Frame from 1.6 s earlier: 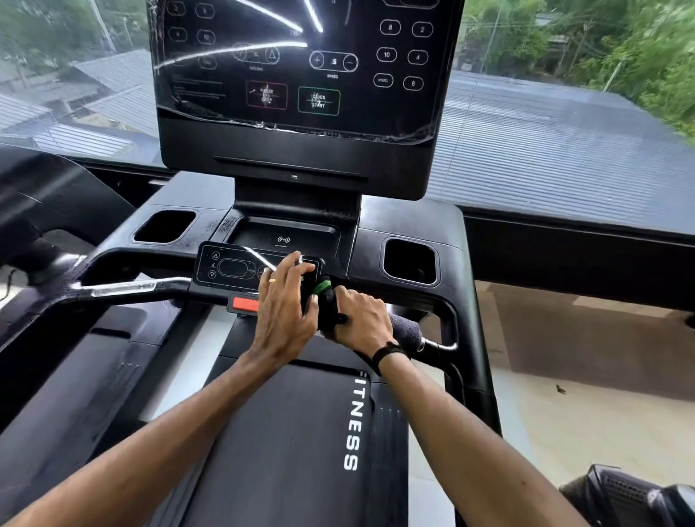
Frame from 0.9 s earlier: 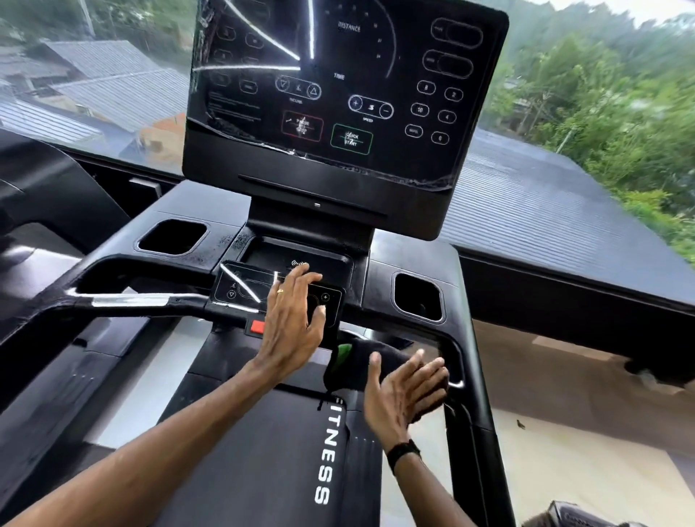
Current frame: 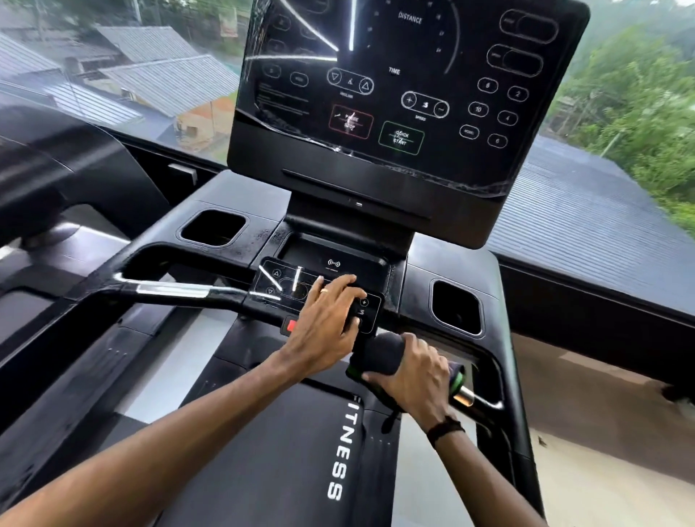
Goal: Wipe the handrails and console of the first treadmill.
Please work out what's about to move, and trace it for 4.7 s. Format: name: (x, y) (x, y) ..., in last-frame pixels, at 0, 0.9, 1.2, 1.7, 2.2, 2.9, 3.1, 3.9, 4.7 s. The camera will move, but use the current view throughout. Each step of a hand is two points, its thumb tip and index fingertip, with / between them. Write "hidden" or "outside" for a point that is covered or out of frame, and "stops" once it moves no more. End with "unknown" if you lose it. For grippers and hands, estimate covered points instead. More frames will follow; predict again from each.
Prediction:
dark gray and green cloth: (395, 366) (397, 370) (399, 362) (407, 363) (417, 370) (446, 388) (454, 405) (454, 401) (458, 400)
left hand: (358, 319)/(362, 292) (348, 334)/(370, 284) (351, 335)/(366, 297) (353, 339)/(364, 296) (350, 331)/(367, 293) (353, 324)/(370, 299) (350, 324)/(371, 297) (345, 332)/(369, 290) (347, 336)/(372, 289)
right hand: (361, 370)/(400, 347) (369, 370)/(384, 350) (377, 367)/(395, 349) (390, 370)/(408, 354) (401, 378)/(417, 359) (427, 403)/(446, 372) (436, 416)/(448, 390) (431, 409)/(452, 384) (438, 406)/(457, 371)

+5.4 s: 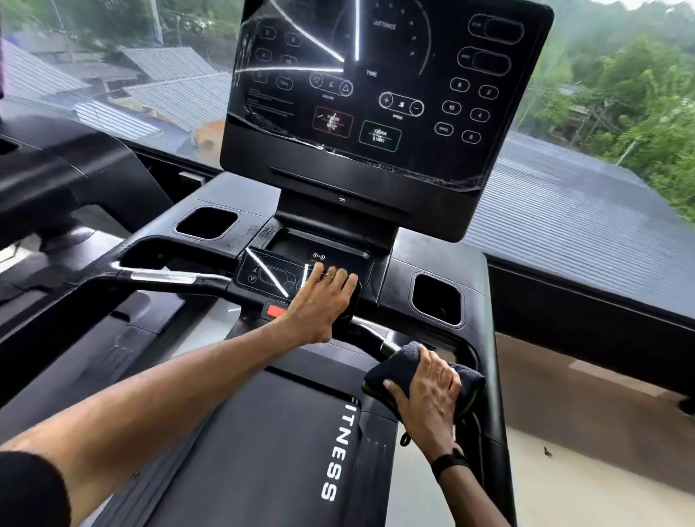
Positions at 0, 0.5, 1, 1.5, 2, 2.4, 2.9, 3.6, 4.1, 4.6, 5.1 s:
dark gray and green cloth: (419, 380) (392, 367) (367, 320) (281, 284) (244, 277) (231, 283) (199, 297) (198, 287) (189, 285) (170, 290) (133, 284)
left hand: (319, 324)/(347, 275) (323, 325)/(345, 279) (323, 307)/(329, 249) (210, 257)/(216, 245) (205, 256)/(218, 247) (178, 243)/(188, 231) (89, 244)/(91, 242) (87, 257)/(69, 255) (86, 256)/(60, 254) (68, 249)/(57, 251) (48, 244)/(55, 250)
right hand: (388, 376)/(421, 353) (381, 349)/(400, 331) (379, 300)/(387, 293) (262, 271)/(307, 249) (215, 278)/(243, 237) (200, 319)/(223, 252) (156, 298)/(205, 268) (183, 290)/(189, 278) (170, 291)/(178, 277) (146, 292)/(160, 277) (102, 297)/(124, 277)

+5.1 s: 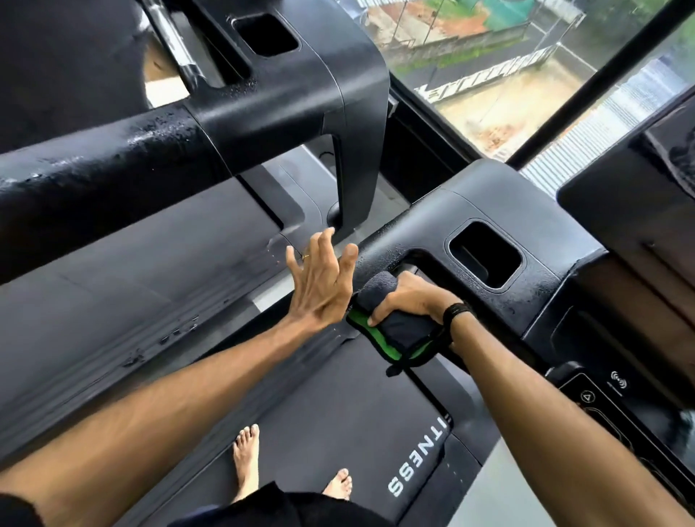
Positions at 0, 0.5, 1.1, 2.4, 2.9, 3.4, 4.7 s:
dark gray and green cloth: (402, 322) (394, 321) (407, 323) (326, 318) (312, 278) (218, 365) (254, 325)
left hand: (349, 246)/(331, 230) (354, 249)/(339, 236) (308, 232)/(313, 233) (160, 364)/(129, 360) (89, 404)/(65, 399) (77, 410)/(58, 400) outside
right hand: (368, 323)/(390, 302) (369, 318)/(394, 303) (389, 307)/(382, 283) (303, 377)/(277, 309) (269, 278)/(280, 272) (157, 372)/(195, 344) (211, 324)/(241, 306)

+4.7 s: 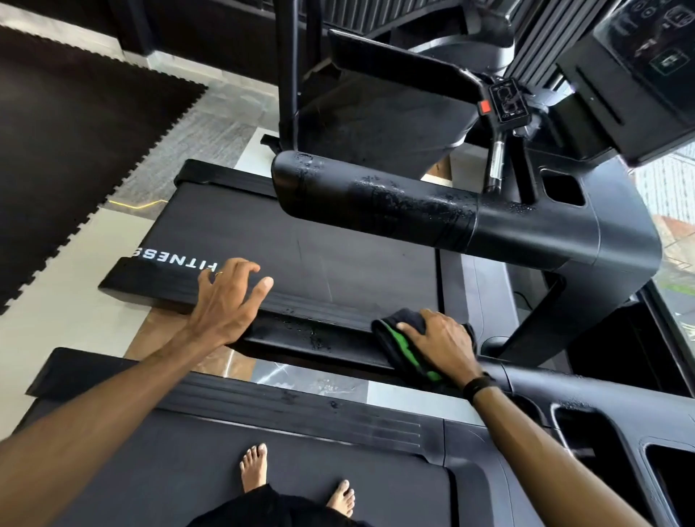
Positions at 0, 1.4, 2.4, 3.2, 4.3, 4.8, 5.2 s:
dark gray and green cloth: (421, 348) (278, 318) (231, 319) (313, 316) (426, 348) (426, 338) (469, 368)
left hand: (269, 280)/(260, 273) (217, 258)/(233, 261) (163, 240)/(192, 253) (224, 248)/(235, 259) (366, 281)/(354, 277) (413, 310)/(395, 303) (484, 306)/(465, 293)
right hand: (400, 322)/(421, 329) (237, 292)/(262, 301) (191, 305)/(230, 299) (293, 296)/(312, 306) (406, 325)/(425, 332) (413, 321)/(423, 325) (448, 340)/(454, 342)

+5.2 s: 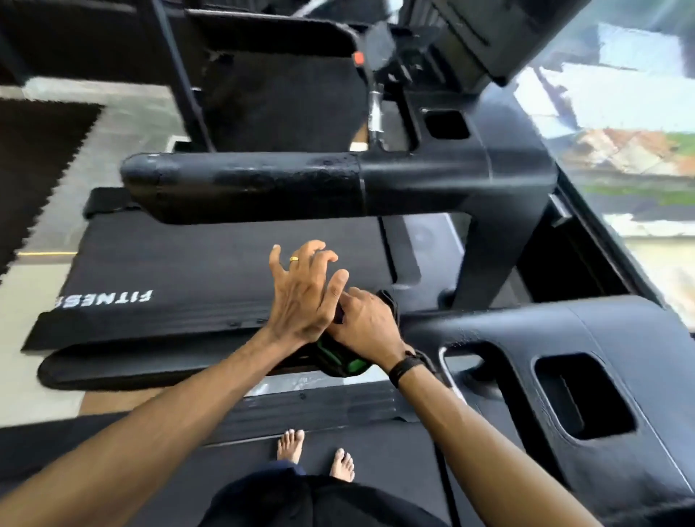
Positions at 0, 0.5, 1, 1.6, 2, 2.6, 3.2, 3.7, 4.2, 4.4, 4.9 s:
dark gray and green cloth: (356, 337) (466, 326) (453, 311) (484, 310) (407, 319) (402, 314) (419, 312) (494, 304) (589, 312) (534, 304) (588, 309)
left hand: (345, 271)/(336, 261) (386, 273)/(381, 251) (379, 266)/(374, 277) (393, 265)/(382, 283) (384, 260)/(385, 278) (394, 250)/(387, 284) (401, 264)/(392, 279) (419, 262)/(414, 284) (434, 264)/(428, 279) (449, 267)/(438, 286) (447, 256)/(434, 287)
right hand: (326, 314)/(341, 314) (441, 308)/(465, 314) (424, 296)/(439, 297) (454, 298)/(471, 301) (382, 310)/(406, 313) (385, 310)/(401, 310) (397, 303)/(412, 307) (469, 290)/(486, 300) (558, 303)/(571, 313) (501, 294)/(518, 304) (555, 293)/(569, 303)

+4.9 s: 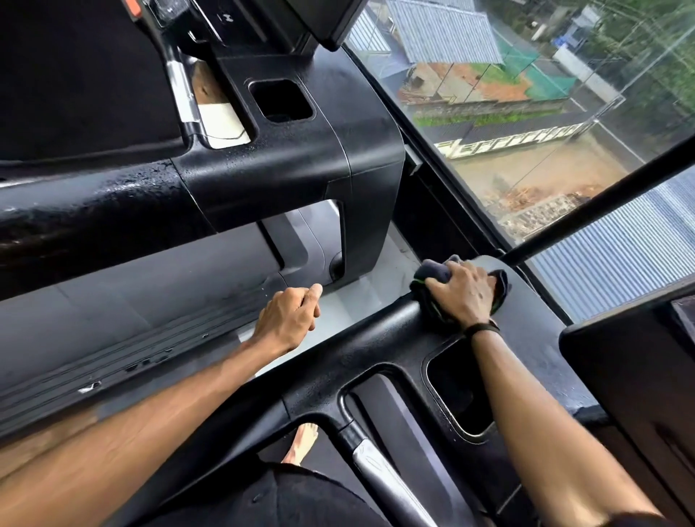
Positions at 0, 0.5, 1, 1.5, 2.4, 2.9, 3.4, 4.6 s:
dark gray and green cloth: (456, 289) (343, 360) (302, 360) (436, 285) (402, 315) (479, 263) (506, 280) (524, 358)
left hand: (318, 282)/(314, 315) (288, 279)/(265, 307) (293, 280)/(271, 303) (330, 288)/(313, 314) (355, 306)/(348, 304) (359, 307)/(352, 303) (362, 310)/(354, 303) (370, 320)/(364, 307)
right hand: (428, 281)/(440, 284) (342, 364)/(350, 347) (271, 369)/(289, 359) (395, 286)/(410, 285) (385, 333)/(389, 318) (440, 260)/(449, 272) (479, 273)/(489, 265) (521, 347)/(542, 336)

